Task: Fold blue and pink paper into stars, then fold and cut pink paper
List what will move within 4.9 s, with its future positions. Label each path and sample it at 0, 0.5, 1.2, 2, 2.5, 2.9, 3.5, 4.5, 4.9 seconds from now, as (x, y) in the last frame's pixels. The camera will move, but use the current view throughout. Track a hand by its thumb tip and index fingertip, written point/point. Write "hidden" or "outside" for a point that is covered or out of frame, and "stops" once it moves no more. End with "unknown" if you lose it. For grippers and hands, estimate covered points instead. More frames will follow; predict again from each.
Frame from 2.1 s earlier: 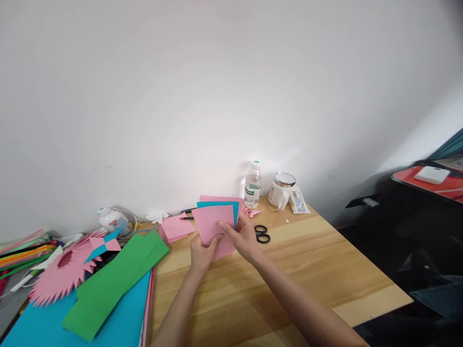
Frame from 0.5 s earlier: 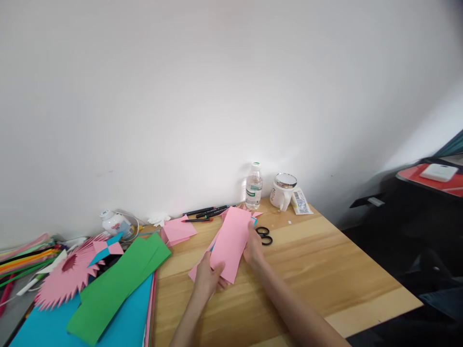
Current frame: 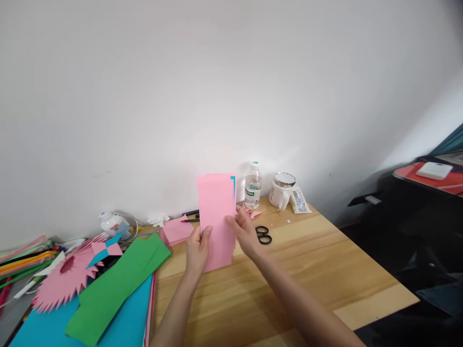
stack of pink and blue paper strips: (217, 221) (238, 219) (225, 241) (219, 230) (216, 228) (216, 225) (220, 226) (213, 262) (216, 274)
left hand: (212, 228)/(213, 229) (219, 243)/(215, 236) (193, 237)/(192, 240) (212, 240)/(207, 227) (212, 244)/(201, 229) (212, 244)/(202, 229) (214, 249)/(201, 234) (208, 249)/(207, 236) (206, 250)/(213, 238)
right hand: (227, 219)/(228, 208) (245, 215)/(249, 210) (233, 236)/(236, 232) (224, 238)/(227, 219) (228, 239)/(228, 223) (228, 239)/(230, 222) (227, 241)/(226, 236) (224, 265)/(222, 270) (264, 242)/(255, 242)

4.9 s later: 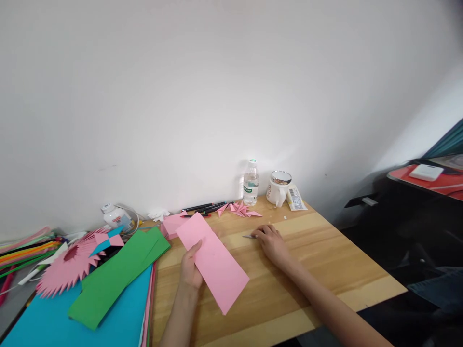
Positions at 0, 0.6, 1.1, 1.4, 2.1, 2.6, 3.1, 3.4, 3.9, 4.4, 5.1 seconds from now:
stack of pink and blue paper strips: (213, 262) (218, 248) (209, 249) (211, 245) (223, 235) (231, 235) (235, 232) (230, 228) stops
pink paper strip: hidden hidden hidden hidden hidden hidden hidden hidden (231, 236) (243, 248) (254, 259)
black-handled scissors: (257, 235) (299, 235) stops
left hand: (204, 240)/(211, 230) (208, 228)/(212, 223) (189, 225)/(186, 215) (182, 225)/(183, 215) (197, 227)/(190, 216) (210, 236)/(211, 227) (222, 253)/(222, 238) (214, 244)/(215, 245) (215, 239)/(215, 243) (221, 248)/(225, 246) (234, 287)/(240, 270)
right hand: (260, 235)/(251, 235) (229, 260)/(223, 259) (230, 255)/(220, 255) (235, 242)/(228, 249) (238, 241)/(240, 245) (252, 227)/(251, 219) (254, 225)/(254, 217) (250, 222)/(252, 214) (251, 226)/(248, 224) (235, 272)/(233, 276) (239, 264)/(236, 253)

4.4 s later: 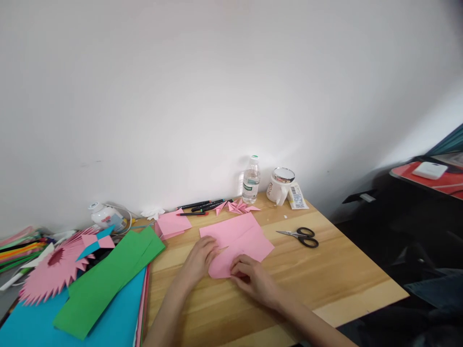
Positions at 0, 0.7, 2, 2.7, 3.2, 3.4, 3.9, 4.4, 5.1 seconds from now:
pink paper strip: (242, 253) (253, 264) (254, 263) (251, 268) (246, 269) stops
left hand: (219, 253)/(223, 251) (232, 293)/(239, 275) (233, 292)/(235, 268) (231, 291)/(231, 270) (224, 295)/(230, 274) (216, 300)/(228, 277) (219, 296)/(225, 274) (220, 297)/(223, 273) (221, 294)/(223, 273)
right hand: (233, 278)/(231, 282) (238, 269)/(234, 256) (244, 266)/(235, 260) (248, 269)/(239, 267) (245, 273)/(237, 269) stops

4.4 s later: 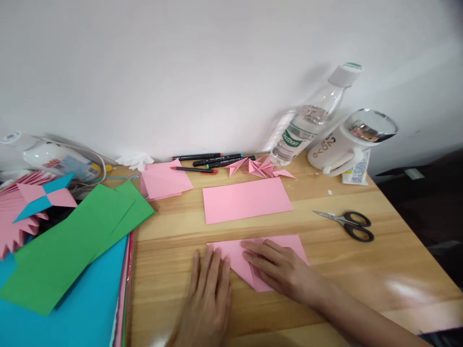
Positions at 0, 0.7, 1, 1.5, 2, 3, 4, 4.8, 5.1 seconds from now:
left hand: (221, 285)/(230, 260) (224, 283)/(228, 259) (222, 282)/(229, 259) (227, 284)/(228, 259) (228, 282)/(228, 259) (228, 283)/(228, 259) (229, 282)/(228, 257) (237, 298)/(227, 258) outside/(242, 268)
right hand: (259, 267)/(245, 258) (258, 266)/(245, 257) (258, 267)/(245, 257) (260, 266)/(246, 257) (259, 265)/(245, 257) (260, 265)/(245, 257) (263, 270)/(248, 263) (260, 271)/(247, 268) (260, 272)/(247, 269)

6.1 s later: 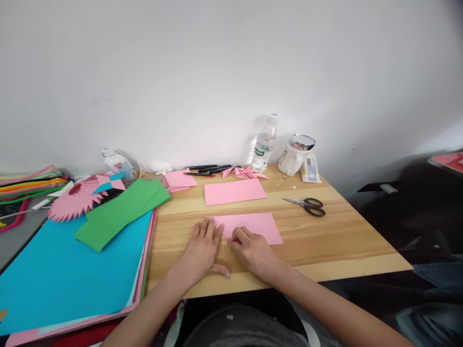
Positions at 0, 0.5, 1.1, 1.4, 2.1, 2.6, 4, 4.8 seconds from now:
pink paper strip: (248, 228) (247, 230) (248, 229) (249, 227) (236, 177) (230, 180) (233, 189) (231, 210)
left hand: (229, 280)/(221, 227) (220, 259)/(218, 226) (225, 233)/(214, 222) (222, 229)/(222, 214) (228, 198)/(217, 203) (225, 187)/(222, 187) (228, 193)/(229, 185) (230, 194)/(229, 193)
right hand: (233, 245)/(233, 247) (247, 259)/(240, 256) (245, 255)/(239, 255) (248, 254)/(237, 252) (259, 199)/(260, 201) (239, 189)/(241, 187) (244, 193)/(240, 188) (241, 194)/(240, 194)

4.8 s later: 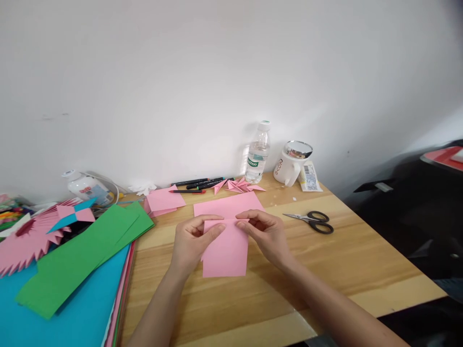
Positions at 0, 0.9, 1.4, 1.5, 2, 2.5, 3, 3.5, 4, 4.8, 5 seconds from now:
pink paper strip: (226, 247) (236, 254) (242, 237) (243, 237) (243, 237) (234, 250) (232, 243) (232, 242) (228, 250) stops
left hand: (223, 226)/(222, 221) (230, 225)/(229, 225) (235, 230)/(232, 244) (235, 230)/(233, 246) (236, 231)/(236, 239) (227, 225)/(226, 219) (225, 223)/(224, 219) (224, 221)/(222, 219) (228, 225)/(225, 222) stops
right hand: (237, 224)/(236, 221) (237, 218)/(236, 216) (242, 213)/(243, 205) (243, 212)/(244, 204) (242, 213)/(243, 209) (235, 224)/(236, 222) (237, 219)/(237, 218) (240, 217)/(240, 217) (235, 222)/(236, 226) (234, 226)/(236, 229) (234, 225)/(238, 230)

